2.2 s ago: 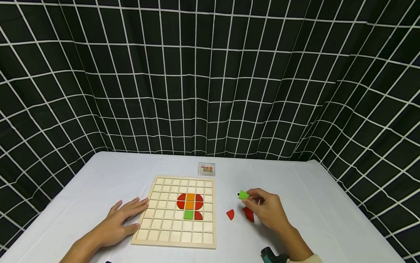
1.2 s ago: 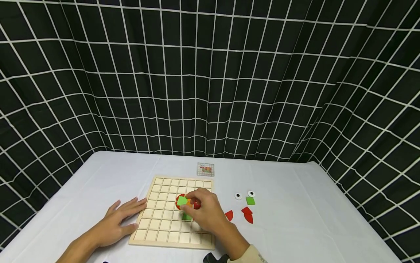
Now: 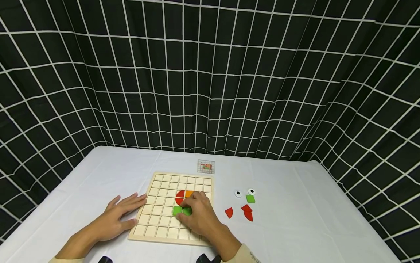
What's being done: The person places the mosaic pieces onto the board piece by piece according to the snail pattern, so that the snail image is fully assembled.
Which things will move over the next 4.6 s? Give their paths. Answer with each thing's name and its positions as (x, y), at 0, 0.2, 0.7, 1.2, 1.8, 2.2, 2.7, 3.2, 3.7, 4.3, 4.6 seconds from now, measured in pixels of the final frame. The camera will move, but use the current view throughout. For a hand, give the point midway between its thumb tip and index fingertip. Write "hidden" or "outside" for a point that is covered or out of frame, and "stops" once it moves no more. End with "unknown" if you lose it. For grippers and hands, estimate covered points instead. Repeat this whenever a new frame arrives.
right hand: (182, 212) (182, 212) (182, 212) (181, 212) (189, 200) (217, 191) (235, 200) (235, 209) (237, 216) (233, 214) (234, 214)

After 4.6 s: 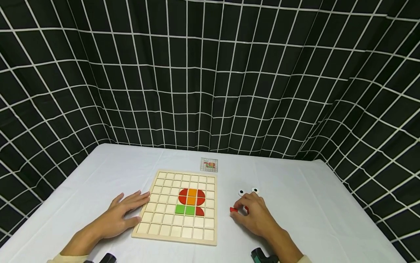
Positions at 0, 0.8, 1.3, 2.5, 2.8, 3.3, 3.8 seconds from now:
red quarter-circle tile: (233, 210) (234, 211) (234, 209) (204, 199) (193, 201) (172, 203) (170, 207)
right hand: (237, 214) (237, 212) (239, 212) (208, 201) (197, 202) (178, 206) (176, 209)

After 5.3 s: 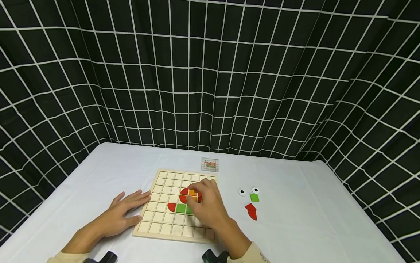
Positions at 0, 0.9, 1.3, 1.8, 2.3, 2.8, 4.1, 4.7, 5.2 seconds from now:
green square tile: (255, 197) (255, 197) (254, 197) (254, 198) (255, 197) (250, 190) (192, 184) (177, 191) (173, 195)
right hand: (192, 194) (256, 184) (259, 194) (260, 200) (260, 199) (255, 192) (196, 186) (181, 192) (178, 195)

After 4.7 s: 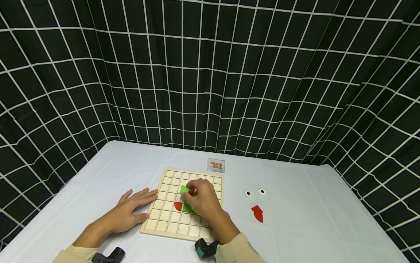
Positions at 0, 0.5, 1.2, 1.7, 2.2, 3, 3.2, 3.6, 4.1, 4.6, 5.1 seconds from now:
green square tile: (184, 190) (180, 194) (180, 196) stops
right hand: (188, 191) (185, 195) (184, 195) (191, 190) (222, 182) (262, 189) (266, 194) (263, 204) (262, 207) (262, 207) (264, 205)

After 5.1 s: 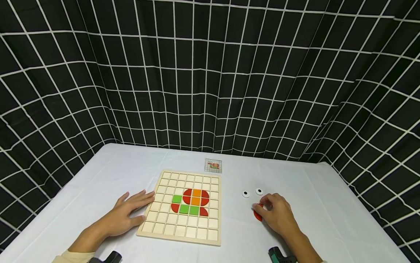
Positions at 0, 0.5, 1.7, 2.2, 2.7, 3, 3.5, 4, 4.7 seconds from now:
red quarter-circle tile: (260, 206) (260, 203) (261, 202) (263, 204) (263, 203) (264, 203) (265, 204) (261, 194) (224, 183)
red quarter-circle tile: (258, 216) (260, 217) (261, 212) (261, 212) (260, 210) (256, 206) stops
right hand: (261, 205) (262, 203) (267, 200) (267, 203) (265, 203) (265, 203) (267, 205) (263, 196) (225, 183)

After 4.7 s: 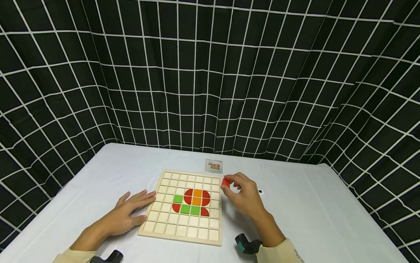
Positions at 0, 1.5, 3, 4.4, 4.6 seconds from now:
red quarter-circle tile: (226, 183) (181, 186) (179, 192) stops
right hand: (227, 183) (181, 186) (200, 178) (263, 201) (261, 205)

